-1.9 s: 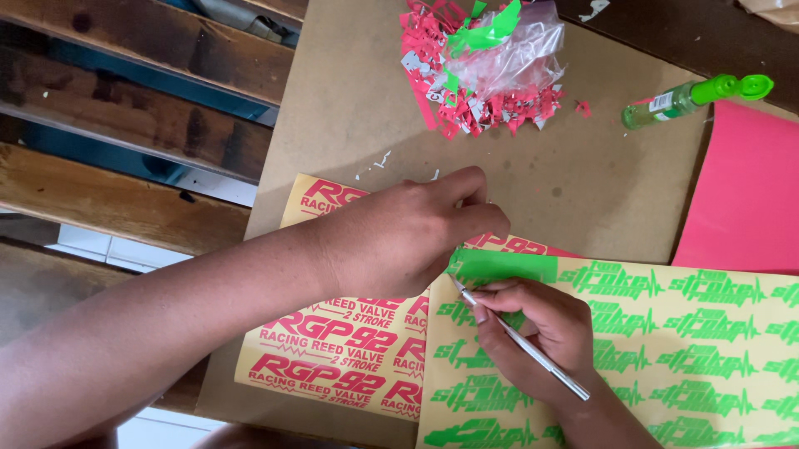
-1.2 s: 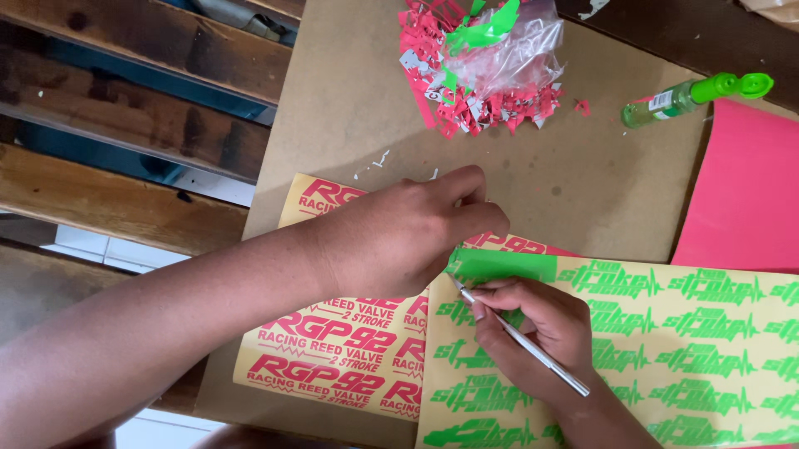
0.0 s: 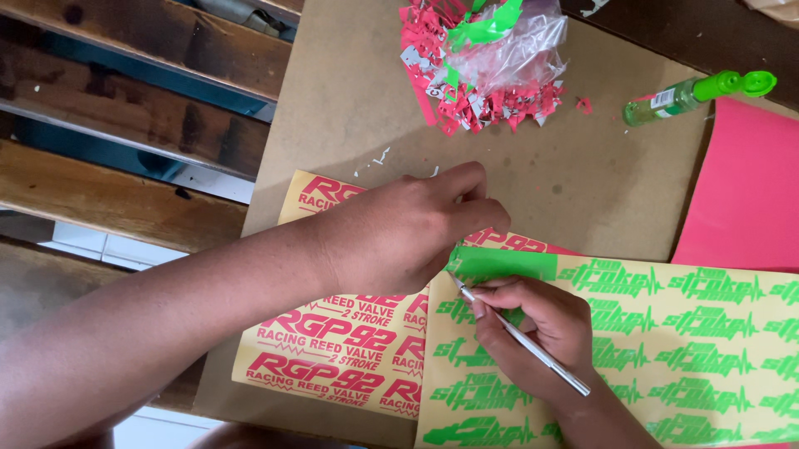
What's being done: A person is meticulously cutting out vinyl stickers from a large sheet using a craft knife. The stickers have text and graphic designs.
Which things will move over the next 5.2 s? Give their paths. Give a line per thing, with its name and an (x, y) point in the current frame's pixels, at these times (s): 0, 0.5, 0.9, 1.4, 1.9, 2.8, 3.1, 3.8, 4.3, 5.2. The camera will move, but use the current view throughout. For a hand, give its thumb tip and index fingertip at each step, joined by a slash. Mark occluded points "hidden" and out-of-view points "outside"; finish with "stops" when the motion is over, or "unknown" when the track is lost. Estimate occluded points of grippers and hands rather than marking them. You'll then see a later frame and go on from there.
silver craft knife: (519, 335) (518, 336) (528, 330) (525, 333) (526, 338) (525, 356) (531, 355) (574, 321) (526, 320) (532, 311)
green vinyl scrap strip: (456, 256) (456, 255) (455, 236) (453, 229) (460, 228) (497, 227) (495, 219) (474, 241) (475, 220) (501, 221)
left hand: (434, 231)/(493, 231) (433, 230)/(492, 230) (437, 232)/(494, 226) (433, 228)/(494, 221) (441, 224)/(501, 218) (481, 206)/(537, 207) (478, 214)/(525, 216) (457, 237)/(455, 255) (438, 235)/(440, 250) (465, 234)/(481, 246)
right hand: (477, 304)/(475, 298) (477, 305)/(478, 298) (490, 300)/(486, 293) (489, 299)/(483, 290) (490, 301)/(487, 294) (485, 318)/(479, 305) (492, 316)/(484, 308) (589, 309)/(520, 265) (456, 298)/(506, 275) (459, 294)/(512, 263)

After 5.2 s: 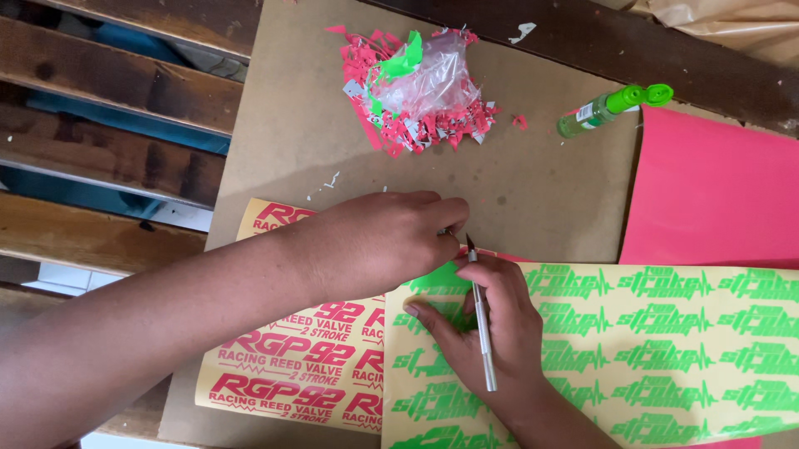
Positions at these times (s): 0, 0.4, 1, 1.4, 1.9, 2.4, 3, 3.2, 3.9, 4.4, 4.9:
silver craft knife: (481, 317) (483, 314) (491, 347) (496, 339) (491, 334) (495, 333) (487, 351) (497, 336) (491, 329) (490, 330) (476, 350)
green vinyl scrap strip: (446, 233) (437, 230) (404, 252) (409, 249) (415, 246) (420, 243) (425, 232) (429, 233) (425, 234) (417, 226) hidden
left hand: (414, 247)/(428, 257) (405, 248)/(427, 254) (412, 245)/(407, 256) (411, 243)/(385, 264) (412, 241)/(385, 264) (415, 244)/(399, 256) (393, 241)/(399, 254) (387, 245)/(400, 256) (390, 245)/(396, 253) (404, 247)/(398, 252) (411, 244)/(413, 262)
right hand: (413, 305)/(459, 272) (413, 304)/(464, 272) (448, 311)/(451, 306) (450, 306)/(456, 310) (437, 304)/(451, 307) (453, 300)/(454, 305) (451, 305)/(450, 304) (453, 297)/(454, 299) (447, 297)/(453, 301) (447, 296)/(449, 297) (442, 305)/(442, 291)

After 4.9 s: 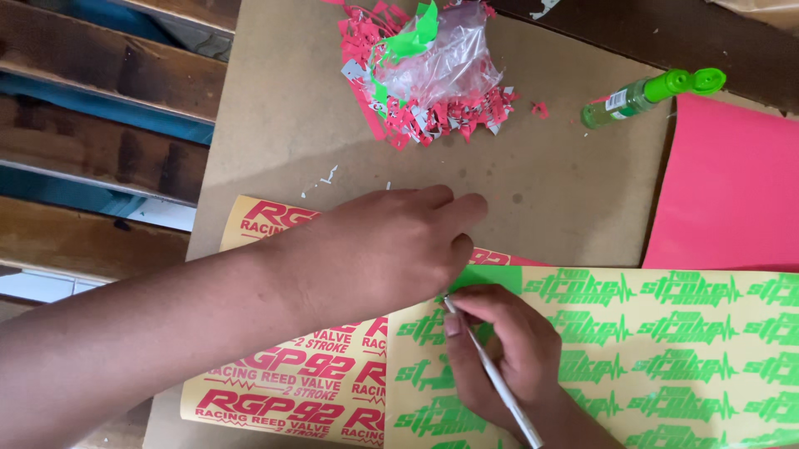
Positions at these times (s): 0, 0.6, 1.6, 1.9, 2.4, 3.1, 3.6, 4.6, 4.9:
silver craft knife: (489, 369) (436, 403) (441, 399) (442, 397) (441, 401) (508, 381) (555, 368) (542, 348) (545, 350)
green vinyl scrap strip: hidden hidden (516, 275) (481, 247) (485, 254) (484, 264) (483, 267) (498, 271) (498, 272)
left hand: (417, 247)/(419, 267) (472, 251)/(467, 279) (509, 281)/(502, 270) (497, 279)/(496, 265) (487, 267)/(507, 259) (474, 280)/(502, 259) (475, 281)/(506, 264) (456, 276)/(489, 275) (458, 281)/(489, 278)
right hand: (452, 317)/(452, 301) (379, 379)/(408, 347) (385, 384)/(407, 345) (385, 387)/(409, 347) (383, 386)/(409, 346) outside (514, 313)/(509, 309) (483, 304)/(495, 305) (486, 304)/(493, 303)

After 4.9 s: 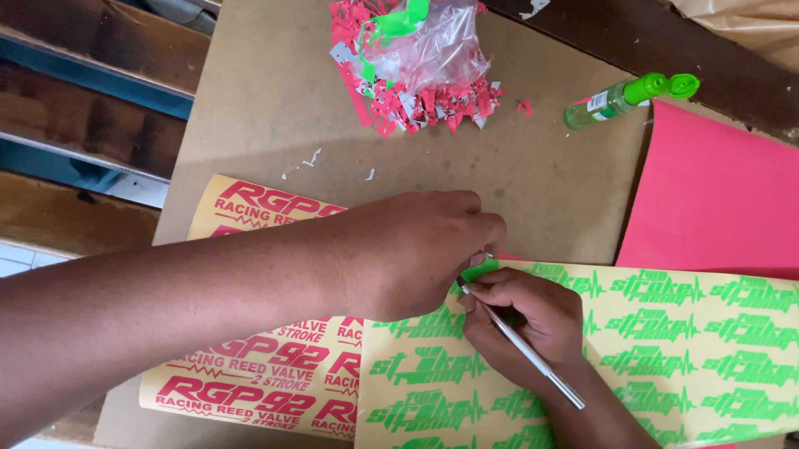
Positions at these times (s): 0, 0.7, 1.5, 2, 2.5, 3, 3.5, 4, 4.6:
silver craft knife: (521, 343) (522, 355) (524, 357) (531, 358) (528, 360) (510, 355) (513, 356) (540, 352) (533, 352)
left hand: (438, 272)/(469, 270) (458, 291)/(480, 275) (448, 282)/(480, 275) (447, 280)/(491, 267) (468, 273)/(487, 262) (453, 277)/(494, 258) (453, 283)/(486, 272) (458, 276)/(472, 278) (475, 266)/(477, 271)
right hand: (465, 297)/(472, 296) (471, 305)/(479, 300) (475, 307)/(482, 302) (479, 308)/(485, 305) (478, 310)/(482, 311) (467, 295)/(465, 308) (463, 301)/(466, 304) (489, 302)/(494, 303) (480, 304)/(492, 321)

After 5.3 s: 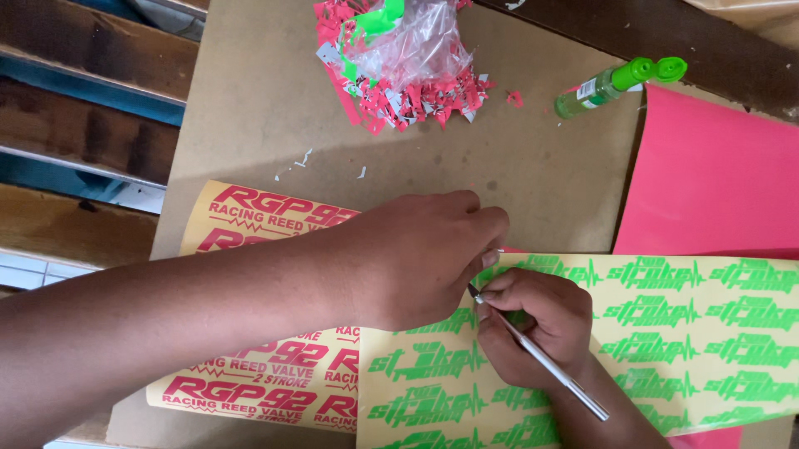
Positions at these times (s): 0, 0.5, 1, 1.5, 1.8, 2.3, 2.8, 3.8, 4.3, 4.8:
silver craft knife: (537, 352) (550, 347) (544, 345) (533, 346) (535, 345) (550, 334) (554, 323) (537, 322) (533, 316) (533, 311)
green vinyl scrap strip: (494, 256) (486, 256) (466, 260) (473, 257) (472, 258) (462, 242) (473, 229) (496, 78) (474, 66) (494, 61)
left hand: (483, 262)/(477, 259) (483, 265)/(484, 259) (463, 276)/(472, 269) (474, 266)/(470, 277) (475, 269)/(470, 280) (466, 265)/(486, 247) (458, 257)/(500, 231) (465, 67)/(519, 27) (459, 77)/(463, 86) (487, 72)/outside
right hand: (484, 302)/(489, 308) (491, 296)/(499, 297) (492, 299)/(499, 302) (480, 300)/(494, 310) (481, 298)/(493, 309) (493, 290)/(500, 292) (500, 283)/(506, 285) (497, 280)/(508, 293) (493, 281)/(501, 295) (493, 278)/(502, 290)

